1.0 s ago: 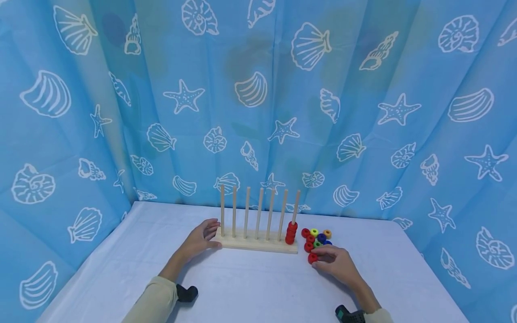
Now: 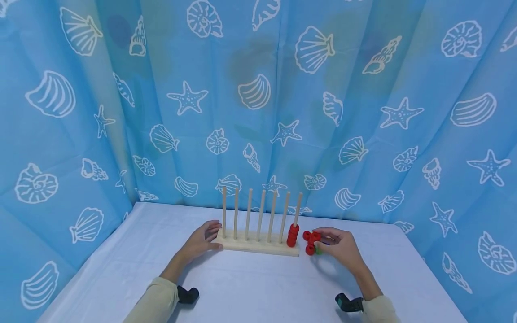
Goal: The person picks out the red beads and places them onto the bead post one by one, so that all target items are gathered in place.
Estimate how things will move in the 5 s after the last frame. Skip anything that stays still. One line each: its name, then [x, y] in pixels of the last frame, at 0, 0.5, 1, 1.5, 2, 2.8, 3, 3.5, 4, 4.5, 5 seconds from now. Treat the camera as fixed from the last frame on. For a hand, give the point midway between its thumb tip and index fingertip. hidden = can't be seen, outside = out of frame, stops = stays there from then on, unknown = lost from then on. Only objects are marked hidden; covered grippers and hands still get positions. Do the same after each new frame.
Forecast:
red bead: [316, 237] [314, 210] [309, 193] [304, 189] [303, 190] [299, 206] [298, 210] [296, 217] [296, 221] stops
right hand: [316, 233] [315, 208] [311, 192] [306, 189] [305, 190] [301, 204] [301, 208] [299, 214] [298, 216] stops

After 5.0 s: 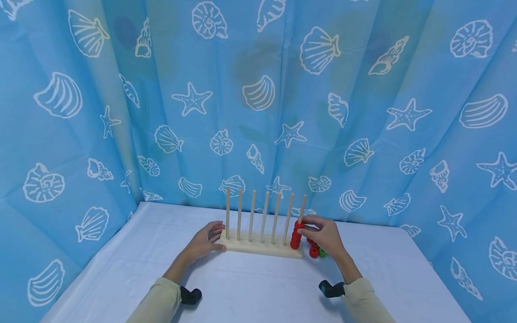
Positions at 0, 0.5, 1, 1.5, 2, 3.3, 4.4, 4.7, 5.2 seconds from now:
red bead: [314, 253] [314, 253] [314, 253] [314, 253] [312, 256] [317, 240] [317, 194] [311, 192] [307, 190]
right hand: [302, 221] [302, 221] [308, 226] [315, 244] [311, 250] [317, 237] [318, 193] [313, 191] [309, 190]

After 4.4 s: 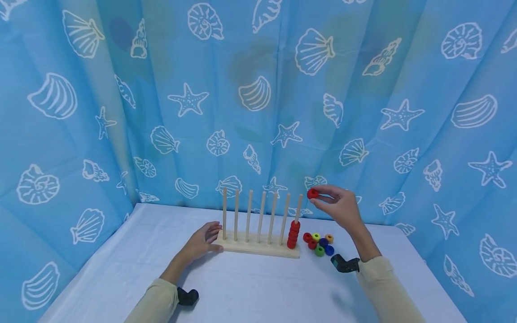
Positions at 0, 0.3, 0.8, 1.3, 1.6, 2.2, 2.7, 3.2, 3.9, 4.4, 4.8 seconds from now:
red bead: [313, 194] [306, 191] [303, 190] [302, 192] [302, 196] [301, 204] [299, 213] [298, 217] stops
right hand: [314, 193] [309, 190] [305, 190] [305, 192] [304, 195] [303, 203] [302, 211] [300, 215] [300, 216] [302, 217] [310, 224]

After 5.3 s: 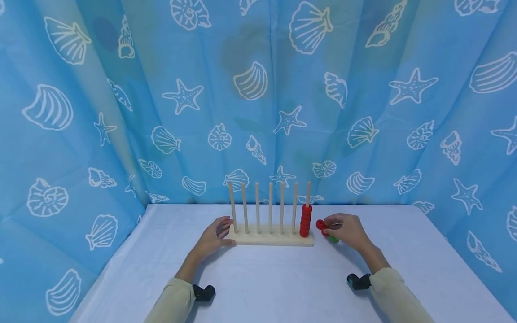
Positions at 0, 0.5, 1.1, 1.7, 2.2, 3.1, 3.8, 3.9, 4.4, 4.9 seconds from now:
red bead: [326, 231] [325, 232] [325, 232] [328, 223] [331, 211] [327, 184] [314, 179] [313, 180] [311, 179] [310, 186]
right hand: [325, 224] [324, 228] [324, 230] [326, 222] [330, 209] [327, 184] [315, 179] [315, 179] [313, 179] [312, 184]

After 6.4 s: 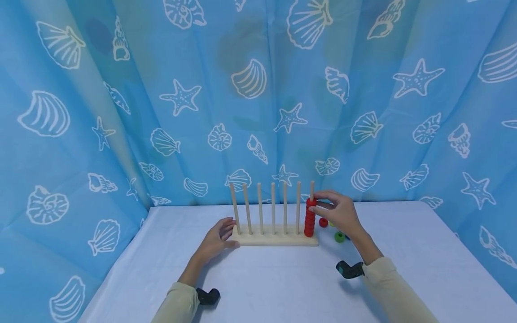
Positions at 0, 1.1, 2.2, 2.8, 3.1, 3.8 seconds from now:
red bead: [323, 223] [323, 223] [323, 223] [323, 221] [323, 219] [323, 211]
right hand: [313, 199] [316, 201] [323, 217] [323, 219] [322, 219] [324, 210]

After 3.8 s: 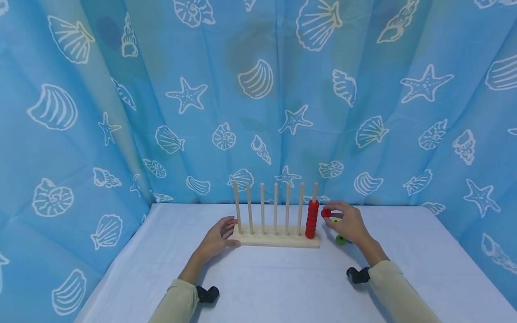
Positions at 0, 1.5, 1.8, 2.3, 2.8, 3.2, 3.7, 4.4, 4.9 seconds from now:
red bead: [326, 214] [332, 186] [328, 181] [319, 180] [315, 182] [316, 185] [316, 188] [315, 199] [314, 201]
right hand: [326, 212] [333, 184] [329, 180] [323, 179] [319, 179] [319, 183] [318, 186] [317, 195] [317, 197]

